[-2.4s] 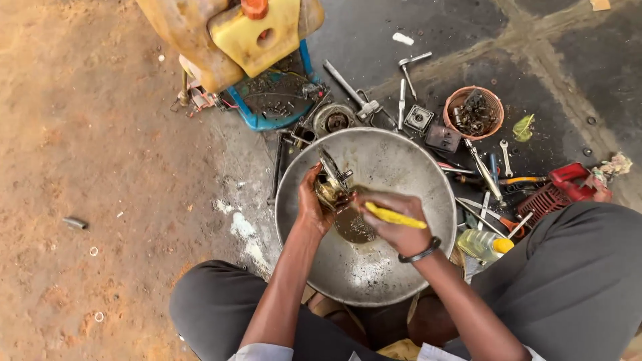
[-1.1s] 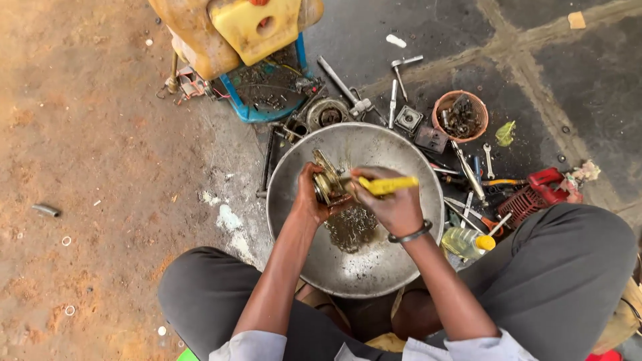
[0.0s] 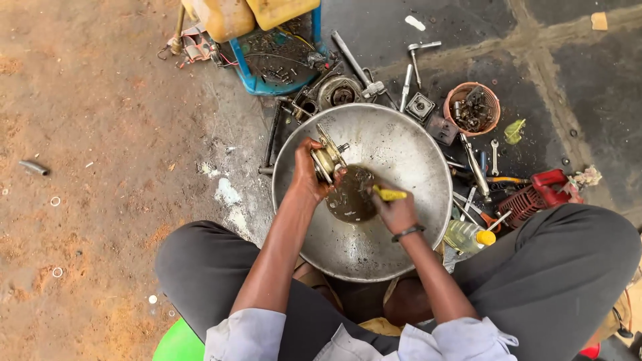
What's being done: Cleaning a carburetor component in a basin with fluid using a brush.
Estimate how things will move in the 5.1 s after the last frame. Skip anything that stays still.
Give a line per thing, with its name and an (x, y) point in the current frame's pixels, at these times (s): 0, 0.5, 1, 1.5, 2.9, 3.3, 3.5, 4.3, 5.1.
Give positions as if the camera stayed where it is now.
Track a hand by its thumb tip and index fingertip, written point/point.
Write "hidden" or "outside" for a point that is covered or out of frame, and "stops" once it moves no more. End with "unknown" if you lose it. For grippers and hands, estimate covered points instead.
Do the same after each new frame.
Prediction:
metal carburetor component: (328, 158) (332, 159) (332, 165) (340, 166) (326, 161) (334, 164) (332, 153) (336, 175) (333, 162)
yellow-handled brush: (386, 194) (371, 194) (367, 214) (403, 185) (392, 197) (374, 184) (387, 191) (389, 218) (385, 203)
left hand: (319, 144)/(331, 154) (334, 139)/(334, 148) (315, 138)/(327, 142) (329, 146)/(333, 153) (316, 144)/(338, 160) (318, 141)/(328, 147) (332, 141)/(302, 149) (316, 152)/(333, 158) (319, 146)/(327, 152)
right hand: (375, 190)/(376, 174) (351, 175)/(354, 165) (353, 197)/(353, 180) (375, 180)/(378, 163) (379, 197)/(379, 186) (352, 169)/(354, 156) (365, 185)/(368, 169) (372, 204)/(373, 192) (363, 199)/(361, 182)

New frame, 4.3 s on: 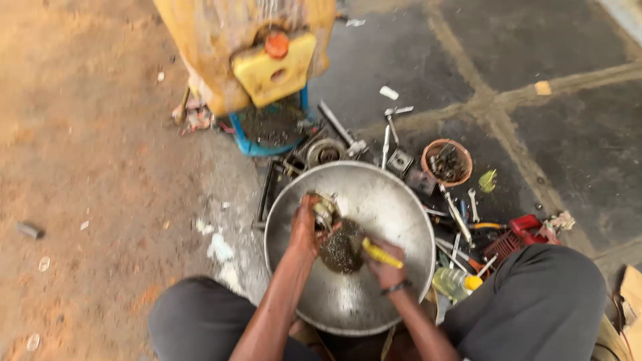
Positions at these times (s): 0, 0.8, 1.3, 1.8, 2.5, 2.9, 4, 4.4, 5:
metal carburetor component: (323, 212) (320, 199) (323, 203) (316, 214) (317, 208) (320, 202) (325, 205) (318, 203) (309, 200)
yellow-handled brush: (376, 252) (370, 236) (384, 231) (363, 229) (378, 228) (380, 229) (389, 230) (367, 243) (357, 241)
left hand: (303, 191)/(319, 195) (306, 185)/(314, 190) (306, 186)/(325, 190) (311, 191)/(325, 203) (299, 193)/(320, 201) (299, 188)/(309, 201) (298, 191)/(322, 202) (288, 191)/(310, 193) (282, 191)/(308, 194)
right hand: (359, 238)/(359, 227) (349, 233)/(346, 217) (367, 229)/(366, 215) (335, 221)/(335, 209) (349, 218)/(351, 200) (351, 222)/(353, 208) (364, 216)/(366, 204) (350, 227)/(353, 213) (342, 229)/(343, 219)

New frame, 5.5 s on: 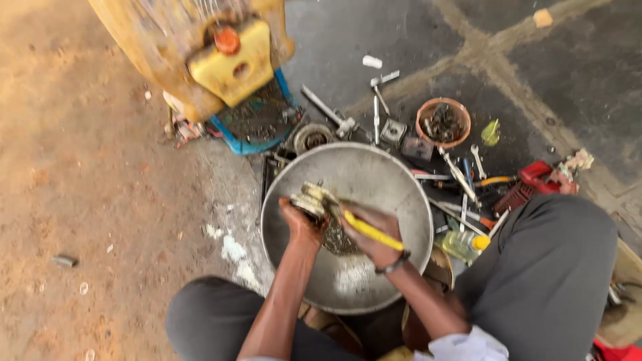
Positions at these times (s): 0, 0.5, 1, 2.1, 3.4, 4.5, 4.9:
metal carburetor component: (312, 202) (310, 205) (311, 203) (297, 203) (296, 197) (293, 206) (289, 201)
yellow-handled brush: (364, 228) (362, 228) (371, 214) (344, 212) (353, 213) (337, 219) (345, 200)
left hand: (284, 199)/(312, 191) (285, 201)/(309, 194) (281, 200)/(313, 198) (270, 195)/(286, 189) (294, 189)/(267, 205) (278, 197)/(277, 196) (265, 198)/(275, 192)
right hand: (341, 219)/(341, 204) (343, 223)/(344, 209) (361, 215)/(361, 205) (327, 216)/(320, 197) (330, 210)/(326, 193) (329, 218)/(324, 201) (336, 197)/(334, 188)

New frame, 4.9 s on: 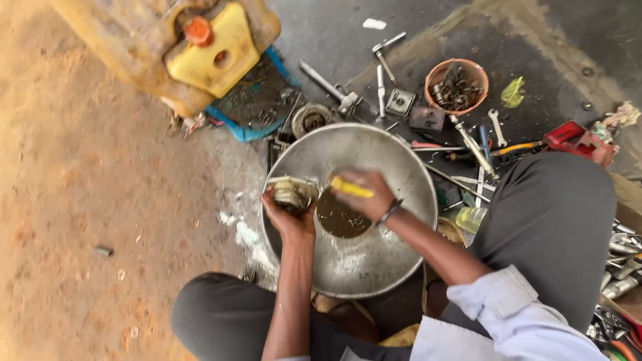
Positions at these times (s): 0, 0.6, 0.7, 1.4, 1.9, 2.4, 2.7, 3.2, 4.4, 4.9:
metal carburetor component: (291, 194) (294, 189) (295, 192) (299, 190) (296, 191) (298, 200) (298, 197) (306, 195) (319, 193) (332, 191)
yellow-handled brush: (346, 187) (336, 205) (340, 200) (335, 210) (336, 204) (337, 209) (366, 192) (350, 214) (378, 173) (378, 179)
left hand: (265, 193)/(276, 185) (264, 188)/(283, 179) (264, 190)/(282, 184) (275, 188)/(289, 186) (273, 186)/(287, 186) (268, 192)/(285, 187) (263, 193)/(288, 182) (284, 186)/(286, 198) (297, 172)/(293, 191) (324, 181)/(314, 192)
right hand: (337, 185)/(334, 175) (317, 203)/(314, 187) (321, 203)/(318, 190) (318, 209)/(313, 193) (319, 207)/(313, 190) (332, 213)/(325, 200) (362, 200)/(360, 188) (333, 214)/(330, 200) (351, 177)/(351, 163) (353, 184)/(350, 177)

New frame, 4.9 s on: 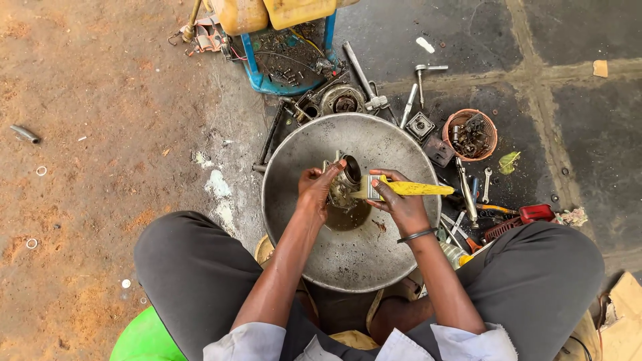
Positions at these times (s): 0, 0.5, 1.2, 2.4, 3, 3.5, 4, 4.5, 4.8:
metal carburetor component: (343, 179) (335, 174) (334, 156) (323, 164) (329, 156) (330, 161) (341, 184) (337, 182) (335, 178)
yellow-handled brush: (401, 188) (420, 183) (380, 206) (362, 200) (364, 211) (412, 205) (398, 191) (404, 180) (440, 150)
left hand: (345, 167)/(319, 173) (320, 159)/(331, 159) (312, 145)/(306, 145) (308, 146)/(306, 144) (314, 161)/(309, 143) (334, 155)/(303, 141) (338, 168)/(324, 158) (333, 157)/(343, 158) (328, 156)/(336, 154)
right hand: (376, 182)/(373, 175) (396, 178)/(394, 169) (347, 194)/(350, 176) (361, 200)/(358, 185) (341, 200)/(345, 187) (387, 190)/(391, 180) (373, 190)/(364, 172) (372, 178)/(369, 161) (400, 153)/(402, 137)

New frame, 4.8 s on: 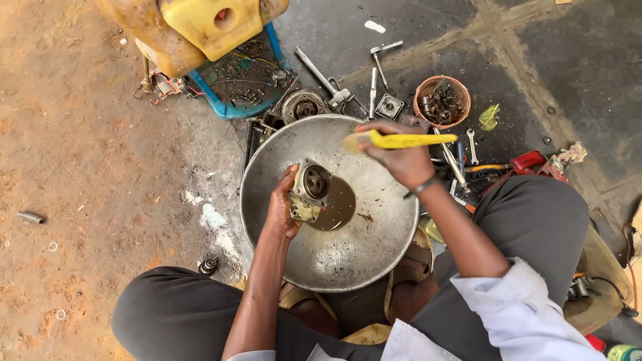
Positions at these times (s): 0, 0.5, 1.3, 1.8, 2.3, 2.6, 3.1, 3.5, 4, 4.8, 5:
metal carburetor component: (309, 191) (310, 190) (315, 200) (308, 196) (310, 197) (306, 192) (304, 194) (308, 202) (315, 206) (316, 207) (316, 198)
yellow-handled brush: (397, 140) (386, 170) (351, 203) (357, 183) (347, 209) (349, 199) (350, 196) (351, 205) (368, 216) (370, 172) (371, 182)
left hand: (295, 171)/(306, 166) (289, 173)/(301, 164) (302, 178)/(303, 173) (296, 177)/(306, 171) (294, 178)/(304, 171) (291, 176)/(301, 170) (285, 169)/(300, 167) (302, 178)/(309, 178) (306, 185)/(305, 188) (309, 186)/(314, 189) (311, 182)/(295, 182)
right hand: (360, 153)/(357, 137) (346, 181)/(341, 168) (331, 201)/(320, 187) (324, 187)/(320, 174) (328, 198)/(319, 185) (326, 191)/(319, 175) (347, 204)/(347, 190) (335, 197)/(325, 187) (339, 204)/(332, 199) (338, 201)/(338, 192) (359, 190)/(366, 184)

